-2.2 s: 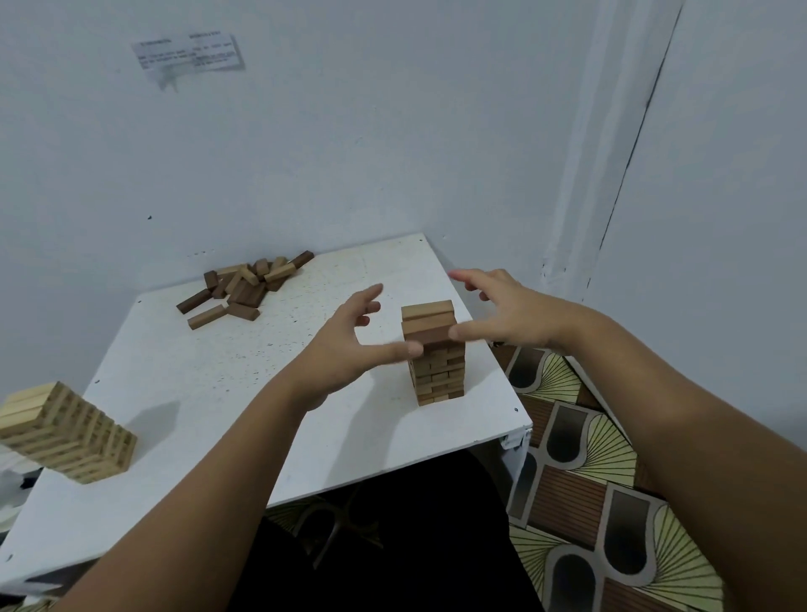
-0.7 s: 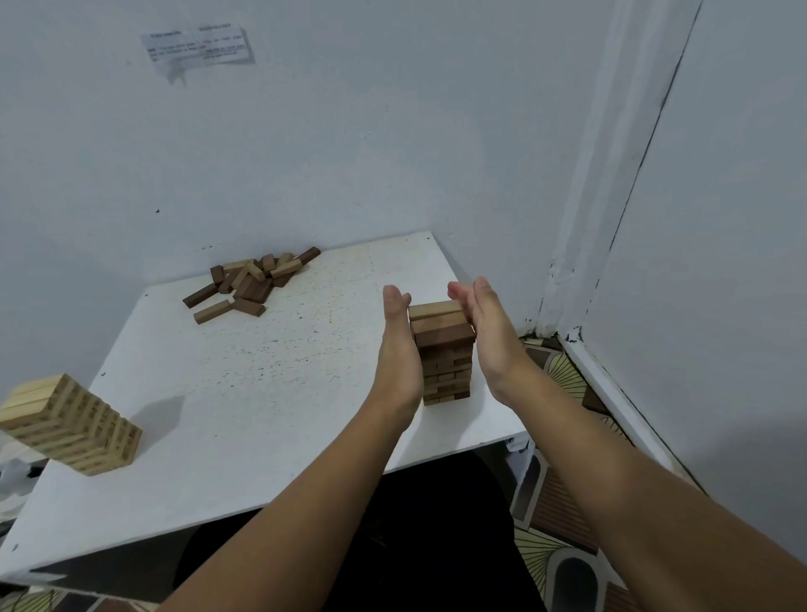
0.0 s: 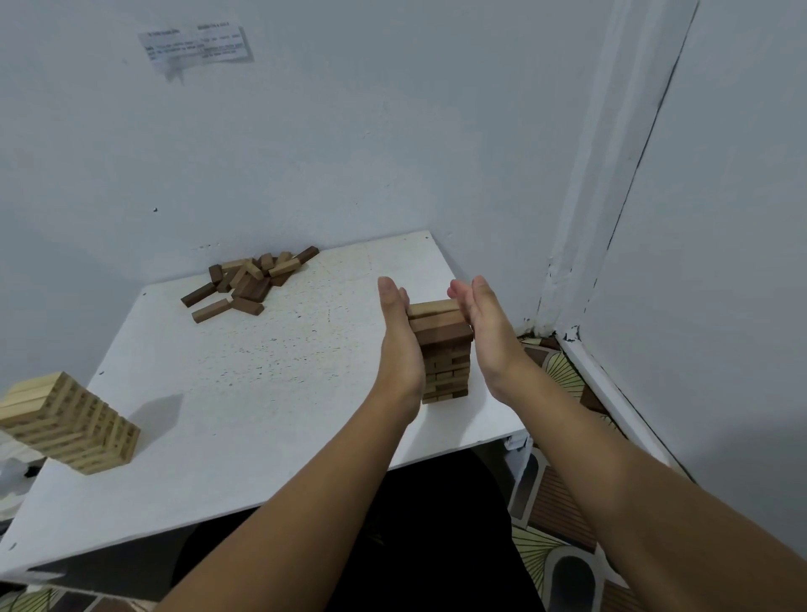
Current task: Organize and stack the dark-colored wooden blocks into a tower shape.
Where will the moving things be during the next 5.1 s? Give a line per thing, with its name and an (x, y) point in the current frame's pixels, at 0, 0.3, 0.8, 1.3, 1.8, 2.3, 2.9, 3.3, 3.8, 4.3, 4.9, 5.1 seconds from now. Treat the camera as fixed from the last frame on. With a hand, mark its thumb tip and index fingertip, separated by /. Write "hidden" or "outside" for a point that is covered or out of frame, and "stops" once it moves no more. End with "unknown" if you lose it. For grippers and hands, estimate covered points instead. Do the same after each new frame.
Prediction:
left hand: (389, 284)/(411, 283) (423, 306)/(396, 285) (426, 356)/(413, 303) (425, 354)/(412, 302) (427, 355)/(415, 311) (426, 336)/(403, 296) (392, 280)/(427, 286) (392, 284)/(431, 287) (364, 278)/(376, 277) (281, 300)/(279, 301) (249, 316)/(246, 302) (257, 310)/(246, 290)
right hand: (476, 281)/(450, 283) (462, 299)/(449, 278) (456, 348)/(445, 297) (455, 347)/(446, 292) (453, 349)/(442, 297) (471, 297)/(461, 283) (468, 286)/(453, 284) (467, 289)/(450, 286) (477, 278)/(457, 269) (339, 264)/(347, 255) (290, 309)/(273, 285) (294, 292)/(275, 258)

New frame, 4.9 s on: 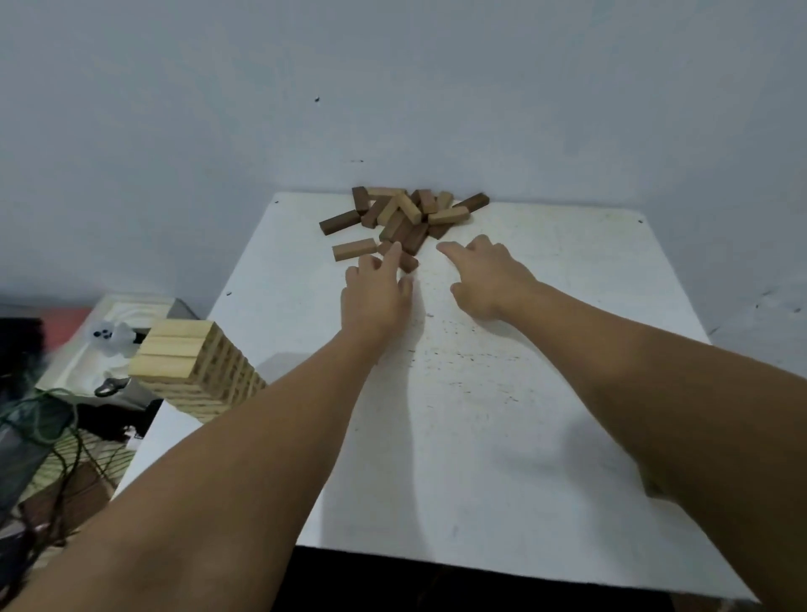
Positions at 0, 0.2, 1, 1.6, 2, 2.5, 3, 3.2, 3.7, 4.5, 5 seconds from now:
row of three brown and tan wooden blocks: hidden (405, 254) (433, 293) (463, 446) (460, 457) (463, 462) (462, 461) (460, 459) (507, 374) outside outside
left hand: (406, 273)/(401, 250) (415, 268)/(404, 235) (428, 319)/(426, 325) (448, 495)/(462, 477) (454, 506)/(444, 417) (454, 508)/(450, 426) (452, 498)/(453, 427) (452, 499)/(455, 427) (492, 432)/(500, 334) outside outside/(794, 381)
right hand: (461, 281)/(443, 241) (464, 255)/(449, 201) (474, 297)/(470, 285) (493, 447)/(504, 426) (484, 484)/(481, 404) (474, 505)/(488, 430) (470, 500)/(472, 422) (469, 498)/(470, 419) (520, 420)/(518, 316) outside outside

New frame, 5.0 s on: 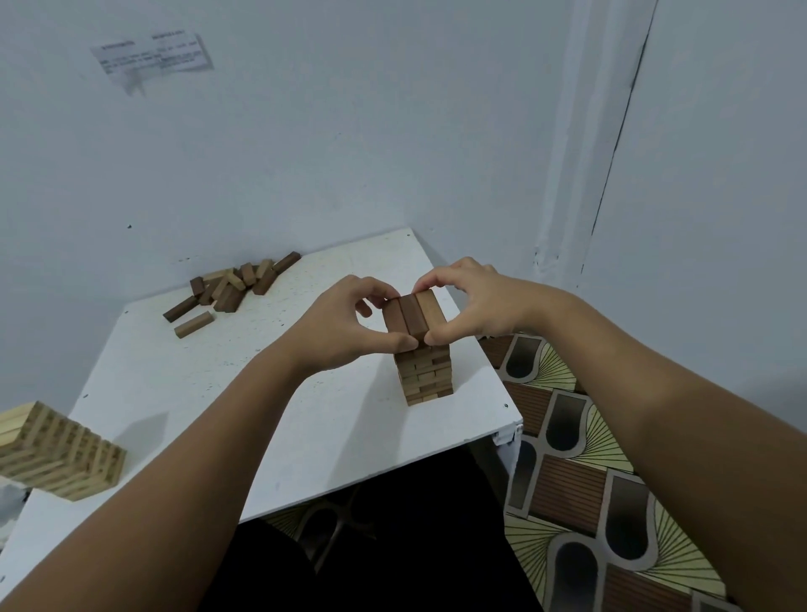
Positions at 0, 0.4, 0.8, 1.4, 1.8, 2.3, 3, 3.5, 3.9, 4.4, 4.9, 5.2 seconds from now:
row of three mostly dark wooden blocks: hidden hidden hidden hidden hidden hidden hidden (253, 286) (257, 287) (258, 302) (260, 356) (269, 400)
left hand: (412, 339)/(400, 296) (396, 355)/(382, 303) (399, 345)/(392, 302) (403, 350)/(395, 307) (405, 348)/(395, 308) (301, 339)/(293, 297) (204, 346)/(196, 321) (212, 332)/(191, 313) (223, 322)/(218, 311) (212, 319)/(220, 310) (225, 350)/(234, 344) (233, 397)/(237, 398)
right hand: (425, 336)/(412, 289) (430, 345)/(416, 285) (428, 341)/(414, 290) (425, 344)/(411, 297) (424, 345)/(408, 298) (426, 228)/(402, 220) (254, 334)/(247, 307) (269, 302)/(258, 278) (273, 279)/(267, 269) (261, 291)/(269, 288) (257, 350)/(261, 339) (269, 390)/(270, 372)

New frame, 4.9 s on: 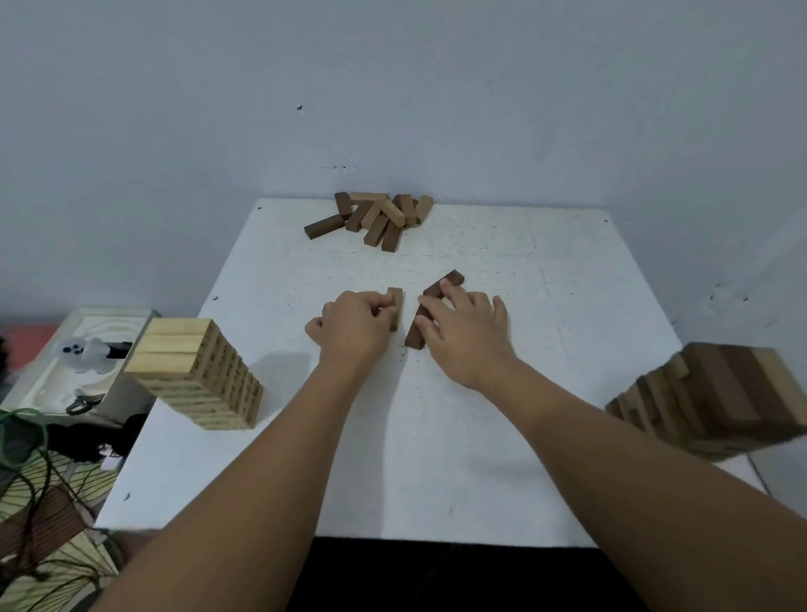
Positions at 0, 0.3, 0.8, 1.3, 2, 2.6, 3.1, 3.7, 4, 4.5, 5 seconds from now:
row of three mostly dark wooden blocks: (420, 321) (438, 387) (438, 391) (450, 401) stops
left hand: (383, 301)/(391, 294) (403, 372)/(402, 371) (447, 409)/(421, 390) (437, 405)/(429, 383) (449, 440)/(428, 368) (437, 443)/(409, 365) (434, 443)/(408, 371) (435, 439)/(412, 374) (439, 439)/(417, 376) (442, 435)/(416, 382) (444, 458)/(404, 359)
right hand: (425, 315)/(422, 299) (444, 376)/(438, 350) (493, 383)/(479, 372) (487, 402)/(493, 349) (495, 407)/(482, 377) (485, 414)/(473, 391) (482, 418)/(479, 410) (481, 414)/(473, 394) (481, 412)/(474, 394) (482, 411)/(476, 392) (477, 427)/(478, 354)

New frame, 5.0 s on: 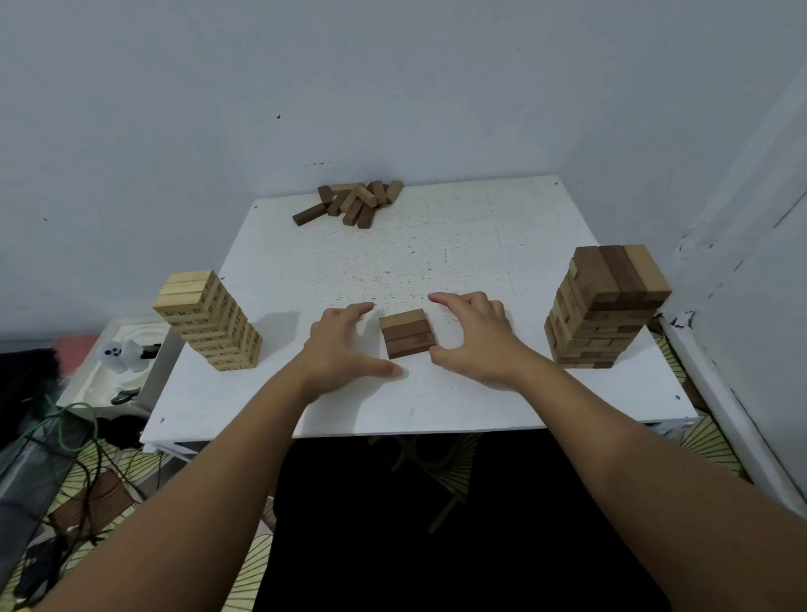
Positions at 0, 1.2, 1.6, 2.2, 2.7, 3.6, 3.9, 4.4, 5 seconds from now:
row of three mostly dark wooden blocks: (407, 333) (394, 274) (527, 240) (621, 255) stops
left hand: (404, 372)/(374, 305) (379, 306)/(370, 255) (511, 273)/(508, 218) (616, 280)/(599, 229) (620, 290)/(599, 243) (588, 183)/(559, 203) (605, 194)/(623, 212) (615, 201)/(664, 234) (623, 199)/(675, 238)
right hand: (432, 348)/(431, 292) (417, 297)/(404, 248) (556, 264)/(534, 204) (651, 285)/(631, 220) (653, 290)/(632, 229) (685, 212)/(647, 203) (679, 217)/(639, 207) (684, 215)/(624, 210) (688, 216)/(625, 208)

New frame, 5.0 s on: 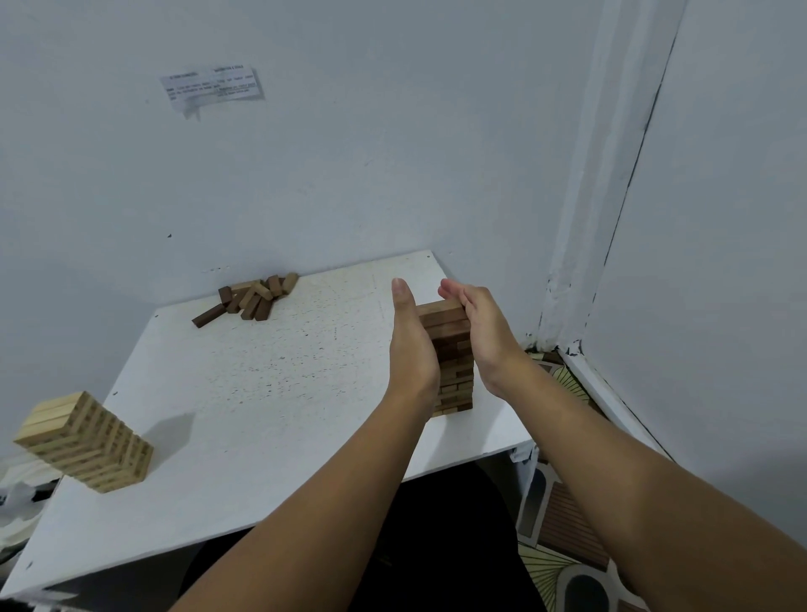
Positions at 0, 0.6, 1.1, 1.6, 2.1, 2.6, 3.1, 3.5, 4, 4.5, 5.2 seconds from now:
row of three brown wooden blocks: hidden hidden hidden hidden (261, 306) (266, 316) (274, 369) (286, 431) (287, 436) (295, 440) (295, 439)
left hand: (409, 281)/(453, 302) (318, 272)/(341, 280) (241, 356)/(229, 332) (243, 330)/(233, 310) (263, 313)/(260, 305) (261, 326)/(261, 321) (265, 380)/(274, 382) (277, 435)/(279, 428) (281, 440)/(265, 417) (287, 466)/(271, 420) (289, 469)/(285, 414)
right hand: (460, 285)/(434, 281) (464, 252)/(444, 243) (297, 319)/(295, 300) (292, 332)/(282, 311) (295, 300)/(277, 275) (286, 314)/(283, 305) (302, 383)/(295, 375) (298, 452)/(298, 439) (301, 456)/(313, 396) (309, 462)/(317, 387) (303, 466)/(306, 408)

